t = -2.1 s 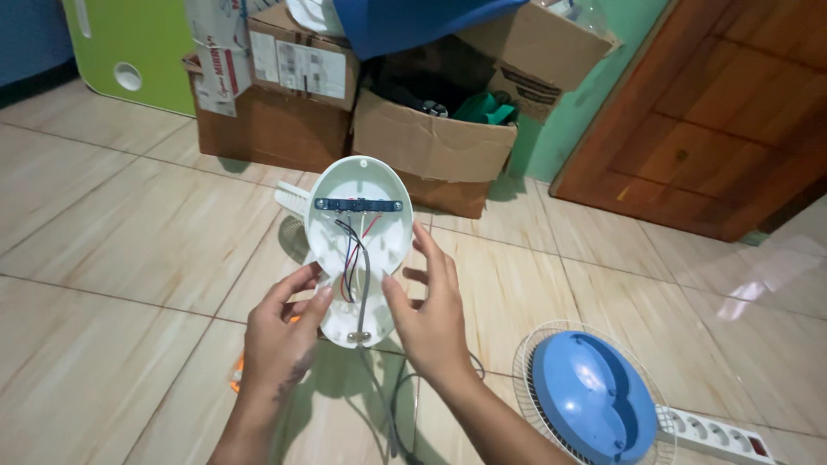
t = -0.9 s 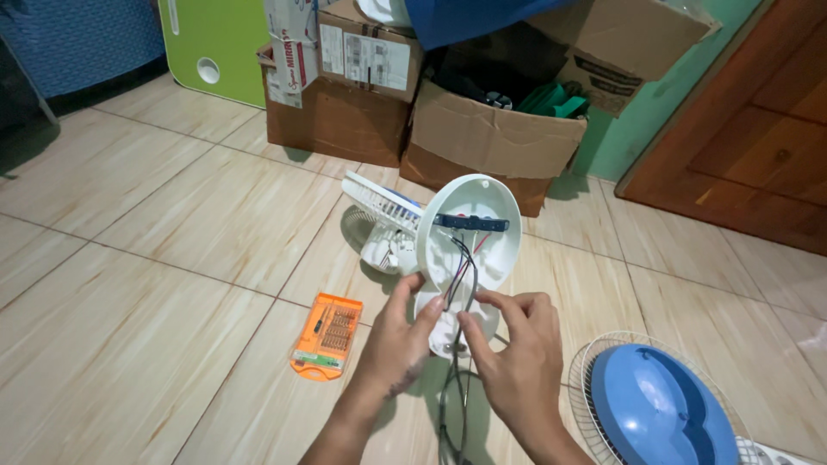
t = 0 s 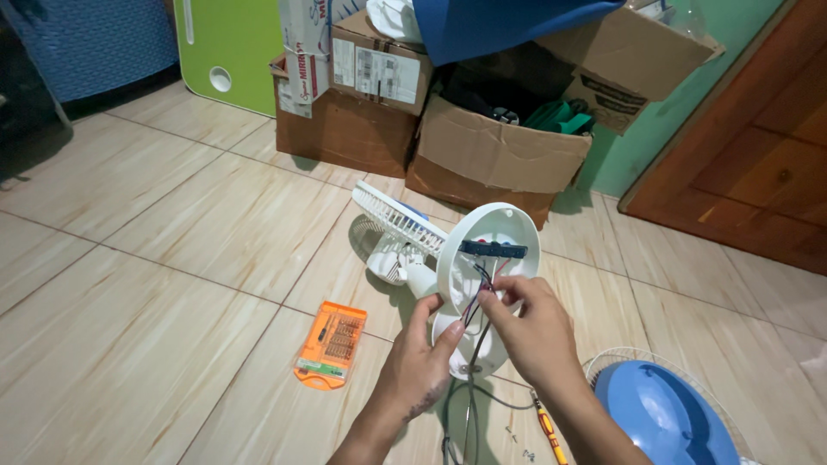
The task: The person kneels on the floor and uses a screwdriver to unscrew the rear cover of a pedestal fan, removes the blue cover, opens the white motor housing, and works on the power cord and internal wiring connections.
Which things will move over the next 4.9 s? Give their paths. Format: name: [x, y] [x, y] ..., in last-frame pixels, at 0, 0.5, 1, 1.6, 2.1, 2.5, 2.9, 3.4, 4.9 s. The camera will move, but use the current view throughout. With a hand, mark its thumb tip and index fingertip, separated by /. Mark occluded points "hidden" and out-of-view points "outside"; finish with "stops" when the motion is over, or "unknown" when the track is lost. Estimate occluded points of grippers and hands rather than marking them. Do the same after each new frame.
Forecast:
white fan with open housing and power cord: [468, 274] [455, 266] [435, 256] [438, 260] [435, 259] [423, 255] [425, 260] [423, 262] [424, 248]
yellow and red screwdriver: [548, 428] [548, 428] [548, 428] [548, 428] [548, 428] [548, 428] [548, 428] [531, 422] [518, 354]
left hand: [456, 323]/[444, 297] [448, 321]/[433, 295] [425, 300]/[424, 282] [421, 304]/[421, 284] [419, 307]/[415, 283] [406, 309]/[405, 287] [407, 317]/[405, 295] [409, 320]/[407, 296] [409, 291]/[410, 271]
right hand: [483, 296]/[491, 285] [475, 293]/[483, 244] [457, 317]/[462, 264] [510, 339]/[512, 301] [558, 370]/[560, 345] [557, 392]/[567, 365] [539, 418]/[553, 383] [525, 436]/[541, 404] [524, 379]/[513, 346]

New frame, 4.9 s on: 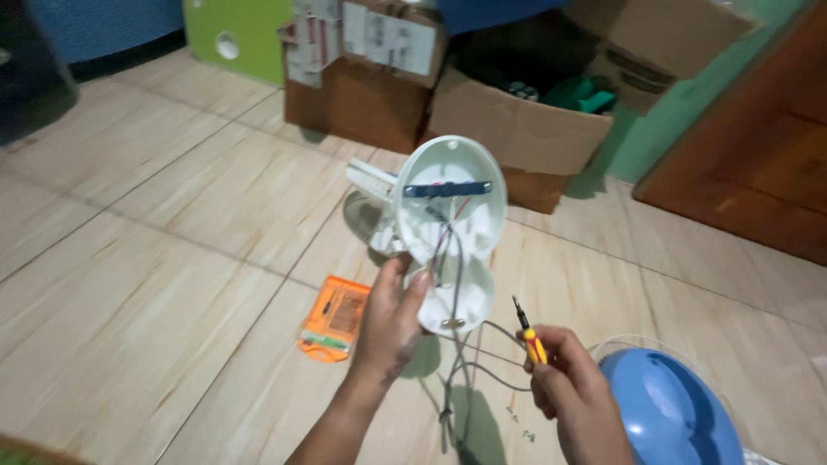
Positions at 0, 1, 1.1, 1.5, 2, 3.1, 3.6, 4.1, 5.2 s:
white fan with open housing and power cord: [439, 230] [452, 207] [452, 206] [447, 200] [449, 208] [437, 218] [437, 222] [445, 227] [435, 223]
yellow and red screwdriver: [531, 340] [468, 274] [470, 272] [482, 276] [461, 309] [513, 318] [530, 324] [535, 327] [513, 351]
left hand: [423, 272]/[424, 253] [433, 257]/[437, 241] [433, 254]/[437, 240] [426, 250]/[431, 236] [428, 257]/[430, 236] [411, 264]/[415, 244] [428, 276]/[424, 251] [449, 304]/[427, 261] [458, 312]/[430, 257]
right hand: [535, 364]/[525, 332] [457, 283]/[449, 260] [458, 283]/[448, 268] [475, 287]/[460, 267] [478, 325]/[445, 277] [514, 329]/[480, 279] [502, 327]/[495, 285] [508, 324]/[500, 292] [501, 364]/[494, 348]

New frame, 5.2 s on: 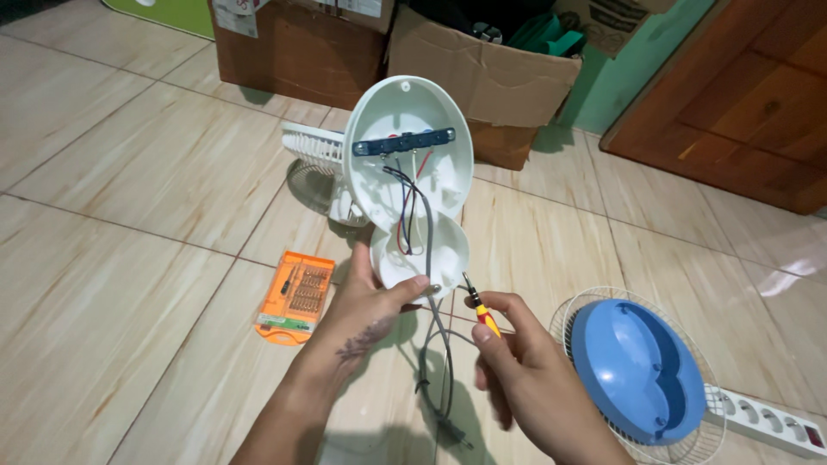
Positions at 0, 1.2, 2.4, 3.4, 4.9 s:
white fan with open housing and power cord: [397, 183] [407, 189] [409, 186] [411, 189] [379, 179]
left hand: [427, 278]/[394, 221] [439, 283]/[399, 224] [438, 278]/[412, 237] [439, 281]/[406, 229] [421, 269]/[397, 240]
right hand: [474, 328]/[466, 311] [485, 322]/[465, 352] [490, 315]/[474, 334] [479, 312]/[475, 339] [474, 302]/[466, 323]

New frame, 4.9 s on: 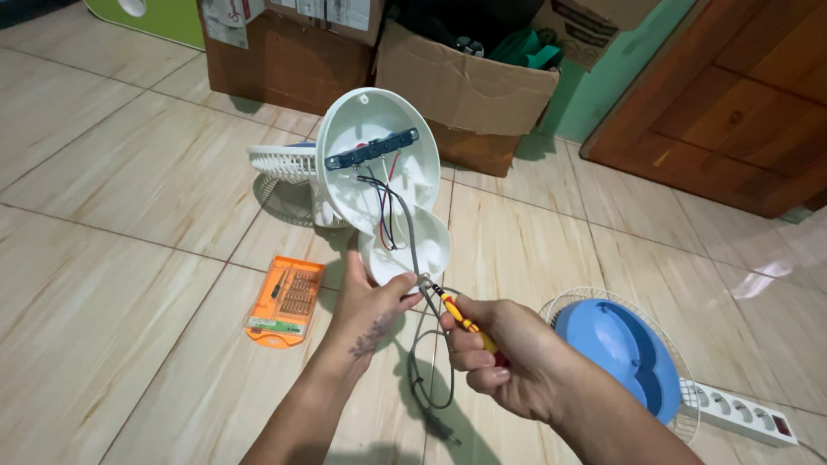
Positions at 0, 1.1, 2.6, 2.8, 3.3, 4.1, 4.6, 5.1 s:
white fan with open housing and power cord: [368, 186] [374, 189] [387, 195] stops
yellow and red screwdriver: [463, 320] [453, 299] [458, 305] [451, 296] [465, 316] [457, 300] [459, 303] [461, 306]
left hand: [410, 273]/[386, 246] [415, 275]/[387, 241] [425, 282]/[397, 242] [424, 278]/[398, 244] stops
right hand: [461, 304]/[454, 325] [453, 300]/[468, 321] [460, 312]/[456, 341] [475, 330]/[484, 319] [469, 305]/[457, 332] [463, 299]/[463, 333] [476, 323]/[475, 307] [472, 302]/[466, 325]

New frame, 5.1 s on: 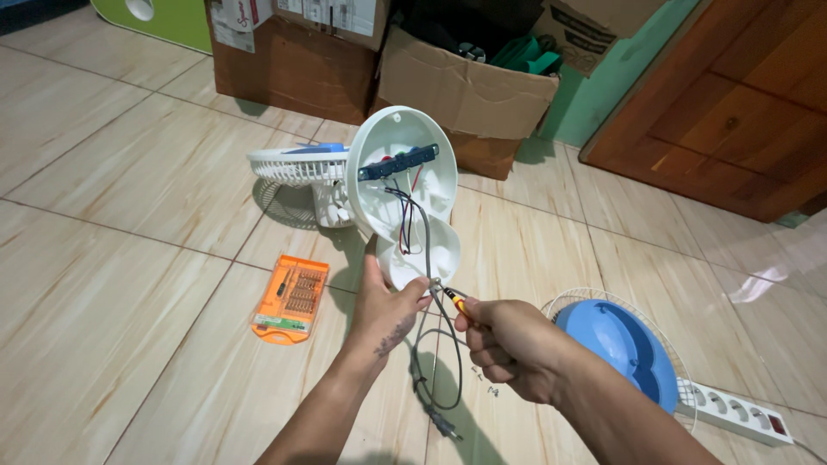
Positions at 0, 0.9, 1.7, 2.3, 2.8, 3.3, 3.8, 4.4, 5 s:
yellow and red screwdriver: [463, 307] [449, 293] [462, 307] [460, 298] [470, 303] stops
right hand: [474, 304]/[467, 326] [473, 327]/[476, 310] [471, 304]/[464, 329] [469, 318]/[485, 319] [461, 297]/[482, 312] [476, 304]/[469, 329] [466, 304]/[483, 312] [476, 301]/[469, 337] [476, 301]/[474, 328]

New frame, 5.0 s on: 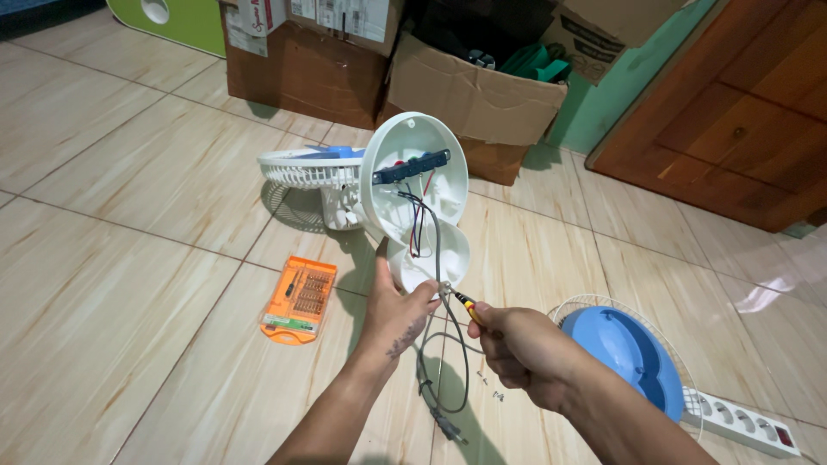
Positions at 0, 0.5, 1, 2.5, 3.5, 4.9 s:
yellow and red screwdriver: [473, 310] [470, 303] [480, 315] [475, 308] [474, 299] [489, 315]
right hand: [482, 307]/[479, 333] [477, 321]/[494, 320] [485, 303]/[474, 341] [485, 305]/[479, 334] [476, 315]/[492, 304] [481, 324]/[499, 305]

